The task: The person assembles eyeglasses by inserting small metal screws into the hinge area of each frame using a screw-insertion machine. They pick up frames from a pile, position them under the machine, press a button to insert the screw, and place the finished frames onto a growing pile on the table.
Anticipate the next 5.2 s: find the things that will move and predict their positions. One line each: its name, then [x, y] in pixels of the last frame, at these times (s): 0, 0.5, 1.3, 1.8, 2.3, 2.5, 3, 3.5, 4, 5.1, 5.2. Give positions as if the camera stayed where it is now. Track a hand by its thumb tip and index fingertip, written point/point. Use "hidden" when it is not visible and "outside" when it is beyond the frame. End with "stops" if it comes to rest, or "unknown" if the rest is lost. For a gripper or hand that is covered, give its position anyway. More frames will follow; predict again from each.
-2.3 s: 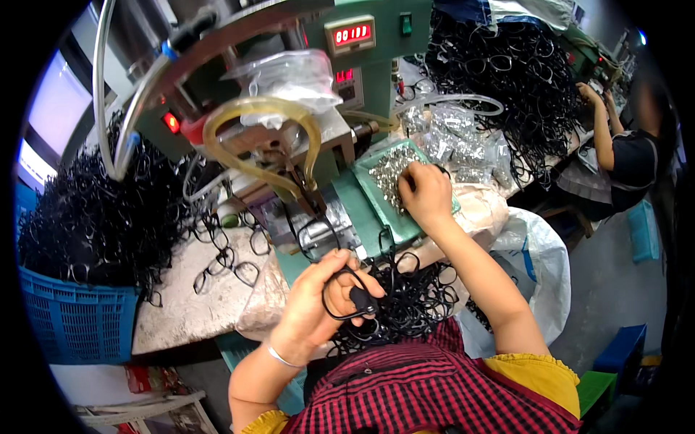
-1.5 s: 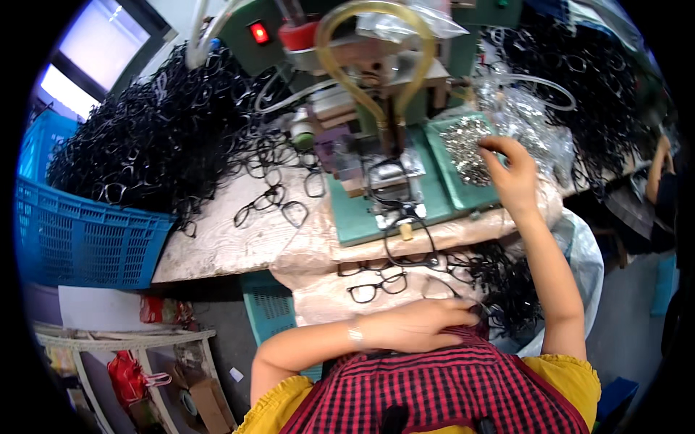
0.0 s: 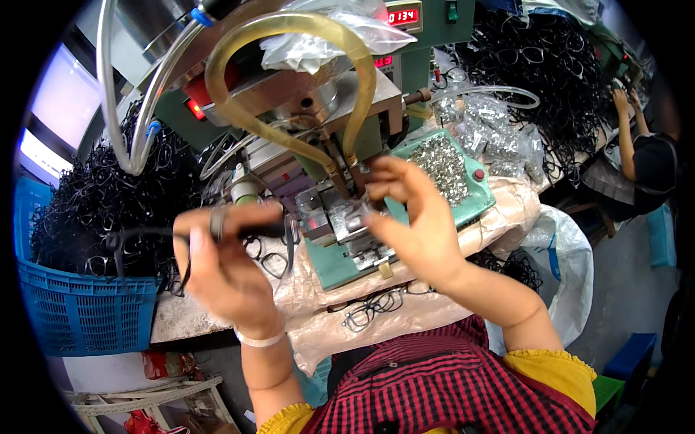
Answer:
black eyeglass frame: [201, 237] [372, 263] [375, 264] [375, 264] [375, 264] [375, 264] hidden hidden hidden hidden hidden
black eyeglass frame: hidden hidden hidden [245, 208] [243, 244] [226, 255] [379, 267] [376, 264] [376, 264] hidden hidden
black eyeglass frame: hidden hidden hidden hidden hidden hidden [236, 260] [236, 260] [236, 260] [224, 246] [221, 233]
left hand: [199, 235]/[231, 220] [378, 249]/[396, 256] [232, 265]/[231, 255] [234, 206]/[232, 209] [227, 236]/[227, 235] [217, 274]/[219, 256] [376, 282]/[378, 275] [357, 294]/[353, 283] [230, 268]/[234, 256] [229, 252]/[225, 231] [241, 256]/[237, 237]
right hand: [371, 223]/[376, 167] [448, 178]/[452, 175] [468, 169]/[466, 162] [461, 178]/[459, 172] [375, 194]/[375, 174] [371, 200]/[375, 166] [439, 181]/[440, 166] [419, 168]/[424, 154] [437, 161]/[436, 157] [362, 205]/[371, 159] [366, 214]/[372, 166]

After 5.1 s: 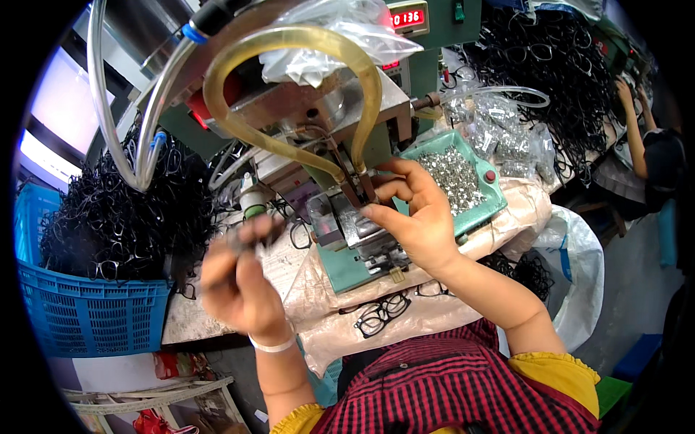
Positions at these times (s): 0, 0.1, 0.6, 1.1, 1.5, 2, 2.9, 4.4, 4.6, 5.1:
black eyeglass frame: [233, 252] [230, 240] [386, 266] [385, 269] [385, 269] [385, 269] hidden hidden hidden hidden
black eyeglass frame: hidden hidden hidden [223, 242] [241, 249] [253, 237] [386, 268] [384, 270] [384, 270] hidden
black eyeglass frame: hidden hidden hidden hidden hidden hidden hidden [254, 246] [235, 245] [228, 246]
left hand: [238, 258]/[234, 238] [250, 261]/[246, 244] [384, 280]/[387, 276] [213, 239]/[198, 240] [234, 241]/[236, 246] [261, 245]/[259, 238] [385, 280]/[386, 273] [241, 231]/[239, 230] [234, 244]/[238, 242] [250, 255]/[255, 237]
right hand: [370, 209]/[378, 163] [374, 219]/[379, 171] [441, 187]/[443, 178] [458, 169]/[457, 163] [482, 193]/[481, 185] [387, 201]/[386, 177] [445, 184]/[449, 169] [442, 204]/[439, 194] [386, 195]/[393, 167] [385, 223]/[386, 170]

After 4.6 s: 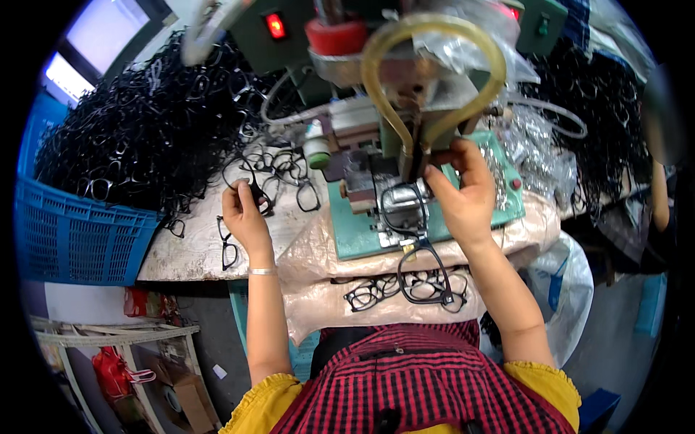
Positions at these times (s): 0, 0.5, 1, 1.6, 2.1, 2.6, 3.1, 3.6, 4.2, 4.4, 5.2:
black eyeglass frame: [245, 184] [269, 168] [412, 242] [416, 244] [416, 244] [416, 244] hidden hidden hidden hidden hidden
black eyeglass frame: [227, 243] [227, 243] [227, 243] [227, 243] [227, 243] [241, 228] [285, 157] [273, 189] [260, 188] [267, 209] [299, 158]
left hand: [245, 182]/[249, 181] [293, 185]/[306, 166] [409, 255]/[418, 248] [308, 321]/[315, 308] [326, 367]/[335, 355] [236, 230]/[234, 236] [250, 172]/[254, 145] [250, 172]/[254, 174] [247, 195]/[255, 174] [273, 204]/[284, 174] [295, 178]/[289, 159]
right hand: [430, 170]/[443, 145] [429, 196]/[441, 144] [486, 182]/[492, 179] [495, 165]/[494, 160] [481, 169]/[481, 160] [478, 200]/[476, 187] [416, 173]/[435, 129] [415, 170]/[426, 138] [484, 168]/[487, 164] [493, 171]/[494, 162] [416, 180]/[438, 146]

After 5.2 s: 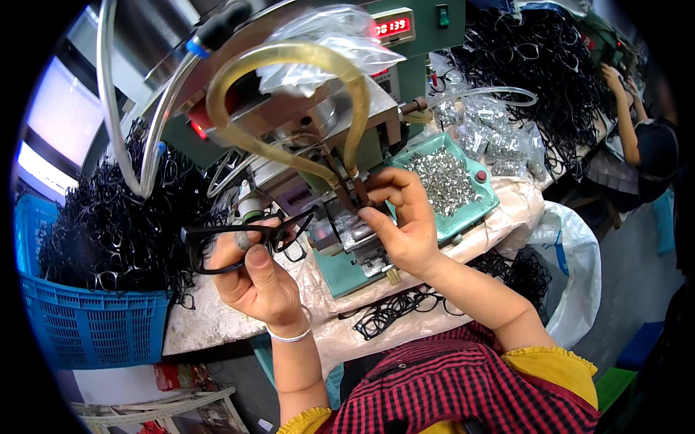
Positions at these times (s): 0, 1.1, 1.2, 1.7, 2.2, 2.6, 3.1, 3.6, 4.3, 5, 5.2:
black eyeglass frame: [248, 239] [383, 273] [383, 273] [383, 273] [383, 273] [383, 273] hidden hidden hidden hidden hidden
black eyeglass frame: [253, 273] [253, 273] [253, 273] [253, 273] [253, 273] [253, 273] [253, 273] [253, 273] [267, 284] [380, 270] [388, 265]
left hand: [253, 253]/[244, 239] [310, 318]/[307, 309] [304, 337]/[299, 336] [322, 328]/[319, 331] [337, 350]/[334, 349] [264, 289]/[261, 284] [386, 249]/[385, 241] [265, 270]/[253, 266] [262, 286]/[271, 272] [386, 283]/[397, 272] [388, 279]/[396, 266]
right hand: [365, 215]/[376, 177] [454, 172]/[452, 165] [455, 171]/[454, 164] [450, 177]/[447, 169] [397, 205]/[393, 193] [373, 208]/[380, 176] [395, 214]/[390, 176] [421, 185]/[421, 176] [483, 153]/[483, 151] [457, 164]/[453, 154] [445, 168]/[440, 159]

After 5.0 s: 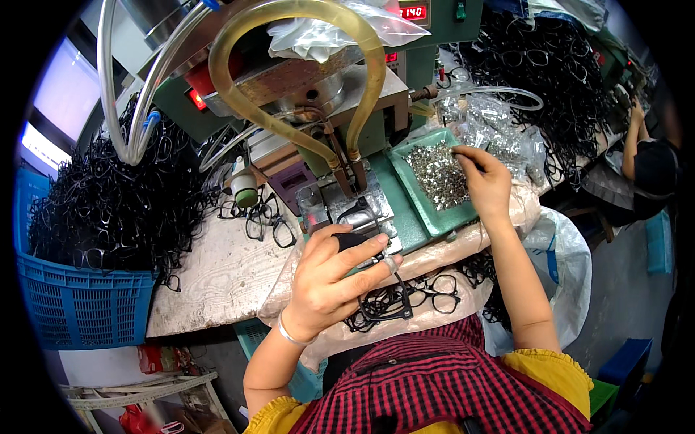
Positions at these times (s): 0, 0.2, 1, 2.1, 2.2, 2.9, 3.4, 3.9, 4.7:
black eyeglass frame: [375, 260] [383, 256] [392, 250] hidden hidden hidden hidden hidden hidden
black eyeglass frame: hidden hidden [254, 215] [223, 227] [220, 218] [385, 261] [383, 259] [383, 259] hidden
black eyeglass frame: hidden hidden hidden hidden hidden [256, 227] [256, 227] [250, 231] [231, 216]
left hand: [380, 275]/[393, 264] [382, 271]/[393, 258] [249, 203]/[246, 199] [218, 250]/[215, 229] [231, 244]/[228, 226] [369, 278]/[378, 269] [256, 210]/[248, 219] [255, 220]/[247, 228] [219, 255]/[214, 231]
right hand: [460, 160]/[457, 151] [448, 164]/[444, 154] [437, 169]/[436, 161] [365, 200]/[372, 159] [365, 206]/[372, 163] [439, 176]/[440, 171] [432, 168]/[428, 161] [489, 211]/[490, 205] [364, 203]/[375, 154]

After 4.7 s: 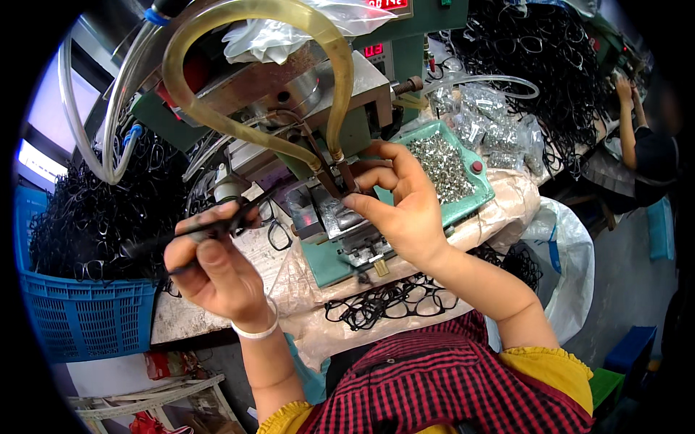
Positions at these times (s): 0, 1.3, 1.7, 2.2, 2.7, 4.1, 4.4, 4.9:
black eyeglass frame: [206, 230] [369, 261] [369, 261] [369, 261] hidden hidden hidden hidden
black eyeglass frame: [276, 227] [276, 227] [266, 233] [235, 240] [234, 259] [367, 258] [365, 256] [379, 253]
left hand: [206, 265]/[200, 241] [259, 195]/[240, 184] [272, 237]/[243, 214] [238, 244]/[242, 241] [239, 264]/[234, 249] [373, 275]/[376, 269] [371, 270]/[376, 266] [226, 213]/[219, 220]
right hand: [352, 203]/[363, 152] [436, 172]/[433, 164] [442, 184]/[442, 176] [367, 185]/[370, 158] [347, 204]/[356, 157] [445, 190]/[452, 181] [428, 177]/[430, 168] [432, 163]/[430, 159]

